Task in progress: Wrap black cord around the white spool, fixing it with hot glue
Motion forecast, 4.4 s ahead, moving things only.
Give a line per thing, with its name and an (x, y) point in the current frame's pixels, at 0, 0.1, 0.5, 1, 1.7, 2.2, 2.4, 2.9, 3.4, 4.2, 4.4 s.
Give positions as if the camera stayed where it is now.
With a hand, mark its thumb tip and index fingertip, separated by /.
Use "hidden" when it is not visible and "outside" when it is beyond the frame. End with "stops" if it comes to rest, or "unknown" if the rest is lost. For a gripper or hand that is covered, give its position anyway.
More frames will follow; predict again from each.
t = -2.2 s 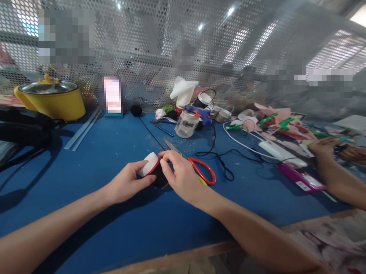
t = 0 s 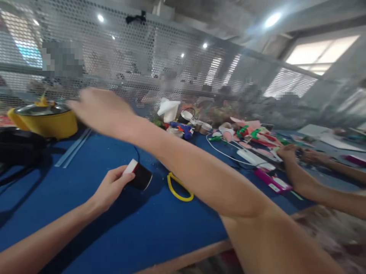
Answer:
white spool wrapped in black and red cord: (138, 175) (137, 175) (141, 178) (144, 181) (147, 192) (146, 189) stops
black cord: (137, 153) (137, 153) (137, 153) (137, 153) (133, 156) (126, 159) (129, 157) stops
left hand: (135, 173)/(139, 173) (134, 174)/(138, 175) (139, 179)/(140, 182) (141, 182)/(144, 183) (143, 189)/(146, 192) (144, 187)/(147, 186) (143, 187)/(146, 188) (143, 186)/(146, 185) stops

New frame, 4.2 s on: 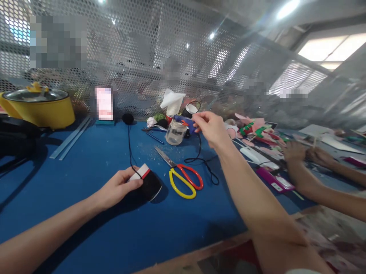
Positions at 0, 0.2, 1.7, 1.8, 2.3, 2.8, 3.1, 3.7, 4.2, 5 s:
white spool wrapped in black and red cord: (148, 183) (147, 182) (144, 172) stops
blue hot glue gun: (187, 123) (187, 123) (173, 171) (173, 171) (173, 173) (172, 174) (173, 174) (176, 167) (176, 163) (175, 167)
left hand: (145, 180)/(148, 181) (145, 179)/(147, 181) (141, 173)/(141, 176) (142, 174)/(141, 177) (142, 175)/(141, 178) (143, 175)/(139, 180) (143, 175)/(144, 173) (142, 176)/(145, 172) (142, 175)/(146, 168) (142, 175)/(145, 166)
right hand: (193, 116)/(193, 118) (187, 116)/(192, 124) (169, 180)/(172, 186) (169, 180)/(172, 186) (169, 180)/(167, 181) (168, 181)/(167, 181) (169, 179)/(168, 181) (170, 175)/(174, 183) (170, 172)/(178, 183) (170, 176)/(177, 184)

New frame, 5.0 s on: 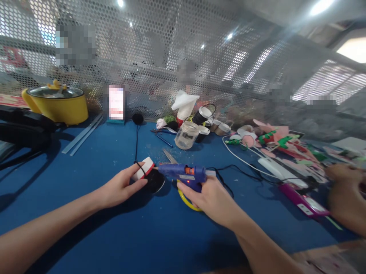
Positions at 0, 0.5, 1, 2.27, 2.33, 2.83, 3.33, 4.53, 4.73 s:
blue hot glue gun: (186, 174) (180, 181) (186, 170) (187, 167) (187, 167) (192, 152) (196, 128) (199, 127) (199, 127)
left hand: (148, 178)/(152, 169) (149, 178)/(152, 172) (149, 179)/(152, 173) (148, 179)/(152, 166) (148, 179)/(152, 166) (147, 177)/(150, 164) (147, 178)/(150, 169) (148, 180)/(150, 175) (147, 181)/(144, 184)
right hand: (180, 183)/(187, 193) (175, 190)/(175, 195) (179, 179)/(188, 190) (179, 179)/(190, 190) (180, 178)/(189, 190) (187, 155)/(189, 162) (194, 120)/(193, 129) (162, 145)/(167, 148) (130, 167)/(142, 166)

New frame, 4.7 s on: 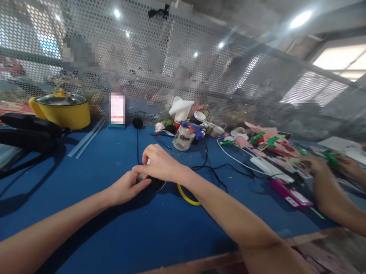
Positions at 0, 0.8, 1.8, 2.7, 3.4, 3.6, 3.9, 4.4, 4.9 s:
white spool wrapped in black and red cord: (152, 180) (156, 179) (159, 182) (159, 182) (159, 182) (159, 183) (156, 180) stops
black cord: (138, 149) (148, 146) (154, 148) (152, 147) stops
left hand: (150, 179)/(147, 183) (155, 181)/(157, 177) (156, 190)/(156, 189) (155, 190)/(155, 190) (154, 191)/(155, 190) (156, 191)/(156, 187) (156, 189)/(156, 185) (157, 187)/(156, 178) (156, 182)/(155, 180)
right hand: (134, 166)/(145, 166) (157, 160)/(158, 158) (166, 165)/(165, 163) (162, 167)/(160, 166) (162, 167)/(159, 166) (163, 165)/(158, 167) (158, 183)/(154, 168) (156, 191)/(157, 163) (155, 192)/(155, 163)

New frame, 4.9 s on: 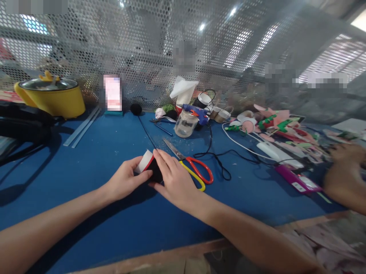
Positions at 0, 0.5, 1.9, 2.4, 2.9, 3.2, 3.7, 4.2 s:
white spool wrapped in black and red cord: (152, 167) (151, 167) (156, 172) (164, 186) (157, 168) (155, 168) (153, 166) (153, 165)
blue hot glue gun: (197, 113) (197, 113) (197, 113) (197, 113) (197, 113) (196, 113) (195, 119) (185, 154)
black cord: (147, 133) (146, 134) (146, 137) (149, 144) (141, 139) stops
left hand: (153, 171)/(153, 169) (151, 169)/(154, 168) (156, 179)/(157, 182) (159, 188)/(165, 189) (151, 170)/(158, 168) (152, 169)/(158, 166) (150, 169)/(155, 168) (151, 167)/(156, 165)
right hand: (154, 181)/(152, 151) (153, 181)/(150, 153) (155, 160)/(157, 163) (162, 144)/(156, 147) (201, 102)/(203, 113) (193, 113)/(194, 116) (192, 132)/(187, 127) (179, 167)/(191, 176)

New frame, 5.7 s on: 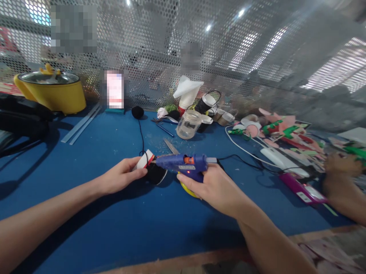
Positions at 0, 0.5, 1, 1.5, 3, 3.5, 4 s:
blue hot glue gun: (186, 164) (189, 161) stops
right hand: (180, 173)/(179, 174) (182, 171)/(190, 180) (183, 169)/(196, 181) (183, 168)/(199, 183) (184, 170)/(203, 188) stops

